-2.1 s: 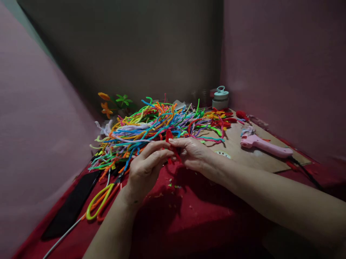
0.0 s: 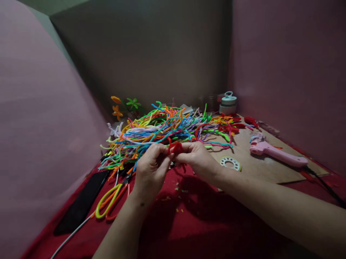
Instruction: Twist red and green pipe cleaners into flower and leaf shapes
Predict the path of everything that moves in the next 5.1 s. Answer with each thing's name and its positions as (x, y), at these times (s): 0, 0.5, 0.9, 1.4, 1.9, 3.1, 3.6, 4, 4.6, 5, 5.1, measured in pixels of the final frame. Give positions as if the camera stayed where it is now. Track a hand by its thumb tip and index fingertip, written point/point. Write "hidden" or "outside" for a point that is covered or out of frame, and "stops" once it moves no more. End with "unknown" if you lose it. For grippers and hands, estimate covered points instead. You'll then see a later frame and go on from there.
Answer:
red pipe cleaner: (176, 148) (175, 148) (177, 149) (178, 148) (177, 148) (169, 144) (167, 143) (168, 145) (171, 143) (178, 147) (179, 148)
left hand: (173, 156)/(169, 157) (175, 159)/(171, 148) (177, 163)/(176, 146) (173, 166)/(176, 149) (172, 155)/(171, 152) (165, 150)/(164, 151) (167, 154)/(166, 152) (170, 155)/(166, 154) (173, 153)/(171, 151) (176, 155)/(176, 154) (177, 156)/(177, 156)
right hand: (175, 157)/(171, 157) (174, 150)/(176, 155) (173, 151)/(175, 152) (176, 153)/(175, 152) (174, 153)/(177, 156) (168, 160)/(173, 164) (173, 147)/(174, 148) (171, 154)/(172, 155) (170, 153)/(171, 154) (175, 145)/(177, 149) (175, 145)/(178, 148)

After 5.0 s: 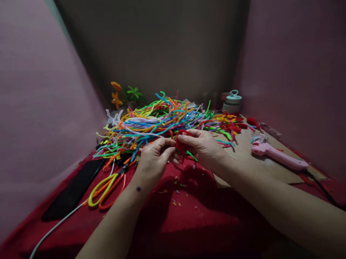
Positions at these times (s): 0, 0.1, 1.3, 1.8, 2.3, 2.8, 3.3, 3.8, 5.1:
red pipe cleaner: (182, 140) (183, 141) (177, 142) (173, 140) (170, 145) (170, 145) (175, 143) (179, 138) (181, 132)
left hand: (179, 148)/(179, 147) (180, 149)/(179, 149) (179, 150)/(177, 154) (178, 149)/(174, 153) (166, 139)/(168, 139) (168, 143)/(169, 146) (173, 137)/(173, 141) (181, 131)/(179, 135) (178, 127)/(175, 133)
right hand: (180, 137)/(181, 141) (179, 137)/(182, 141) (179, 139)/(179, 142) (177, 141)/(175, 144) (170, 150)/(172, 156) (171, 153)/(170, 152) (174, 146)/(175, 147) (179, 142)/(184, 147) (180, 134)/(181, 138)

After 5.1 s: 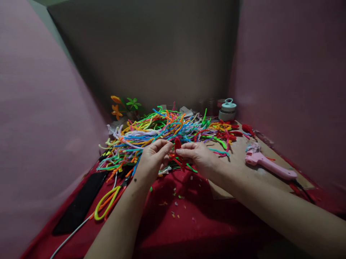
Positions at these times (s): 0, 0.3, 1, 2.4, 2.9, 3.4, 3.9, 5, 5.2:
red pipe cleaner: (178, 149) (181, 146) (184, 146) (178, 157) (178, 162) (181, 163) (182, 164) (181, 159) (182, 158)
left hand: (174, 145)/(173, 150) (178, 152)/(178, 156) (169, 148)/(171, 147) (179, 157)/(174, 164) (179, 157)/(178, 162) (180, 155)/(179, 164) (180, 155)/(176, 164) (182, 160)/(181, 161) (183, 159)/(181, 162)
right hand: (176, 152)/(178, 155) (180, 147)/(180, 149) (182, 146)/(182, 148) (178, 163)/(185, 169) (177, 169)/(184, 173) (178, 167)/(185, 173) (177, 168)/(185, 174) (181, 168)/(186, 172) (182, 168)/(187, 171)

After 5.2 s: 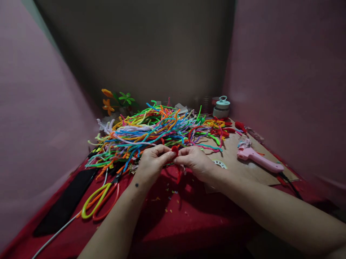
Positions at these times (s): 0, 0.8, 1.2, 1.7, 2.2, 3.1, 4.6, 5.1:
red pipe cleaner: (175, 153) (173, 163) (178, 148) (177, 151) (179, 150) (178, 149) (181, 149) (189, 141)
left hand: (176, 154)/(174, 157) (174, 153)/(172, 159) (176, 152)/(173, 154) (174, 155)/(172, 157) (173, 157)/(172, 161) (175, 157)/(173, 161) (176, 160)/(175, 170) (175, 151)/(180, 154)
right hand: (175, 163)/(180, 166) (171, 169)/(178, 171) (175, 155)/(181, 159) (178, 159)/(178, 160) (177, 158)/(178, 160) (176, 154)/(174, 155) (175, 155)/(175, 157) (179, 142)/(184, 149)

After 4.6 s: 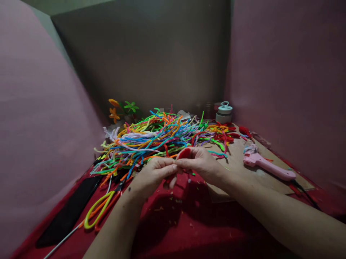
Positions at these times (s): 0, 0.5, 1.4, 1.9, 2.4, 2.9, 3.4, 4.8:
red pipe cleaner: (184, 155) (193, 147) (192, 148) (223, 118) (223, 113) (212, 116) (199, 120) hidden
left hand: (180, 166)/(180, 177) (179, 158)/(183, 160) (178, 163)/(180, 158) (208, 122)/(207, 125) (214, 120)/(214, 124) (207, 135)/(204, 141) (205, 128)/(200, 131) unknown
right hand: (178, 162)/(179, 164) (183, 148)/(188, 155) (183, 150)/(190, 156) (185, 149)/(186, 159) (195, 135)/(191, 138) (203, 122)/(198, 127) (203, 138)/(197, 131) (173, 194)/(183, 195)

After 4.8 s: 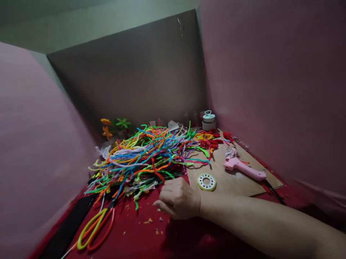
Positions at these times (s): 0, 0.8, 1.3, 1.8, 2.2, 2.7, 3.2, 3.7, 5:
green pipe cleaner: (145, 128) (145, 128) (145, 128) (145, 128) (145, 128) (139, 130) (134, 127) (132, 124) (139, 177)
right hand: (155, 206)/(167, 206) (156, 207)/(167, 208) (157, 205)/(166, 209) (150, 178)/(159, 187) (152, 122)/(147, 120) (152, 127)/(154, 129) (146, 121)/(150, 123) (144, 117)/(147, 118) (155, 140)/(155, 138)

